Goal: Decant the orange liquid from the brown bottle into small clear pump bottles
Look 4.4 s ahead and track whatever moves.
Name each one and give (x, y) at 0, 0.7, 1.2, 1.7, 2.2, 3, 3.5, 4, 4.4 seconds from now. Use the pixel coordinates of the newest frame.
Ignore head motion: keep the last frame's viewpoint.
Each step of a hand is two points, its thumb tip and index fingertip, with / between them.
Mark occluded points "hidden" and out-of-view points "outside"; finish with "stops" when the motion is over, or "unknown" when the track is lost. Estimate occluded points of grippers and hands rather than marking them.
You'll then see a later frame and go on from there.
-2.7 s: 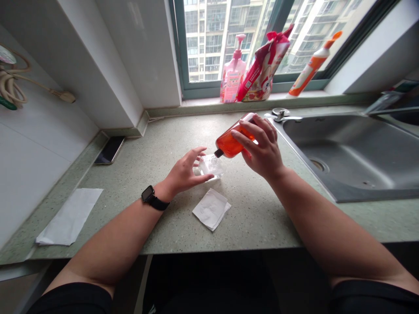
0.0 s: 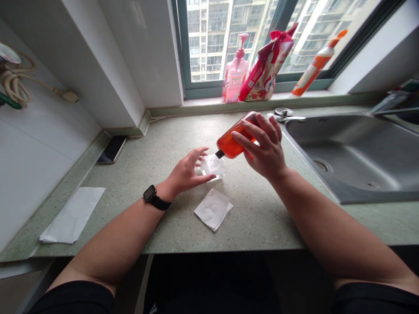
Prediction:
amber-brown bottle with black neck: (239, 135) (237, 136) (238, 136) (238, 135) (239, 135) (238, 136) (236, 139) (235, 144) (253, 128)
right hand: (244, 145)/(231, 132) (242, 145)/(229, 135) (238, 148)/(228, 135) (240, 147)/(227, 137) (236, 148)/(227, 135) (239, 146)/(227, 136) (242, 147)/(230, 133) (240, 150)/(235, 130) (247, 140)/(249, 120)

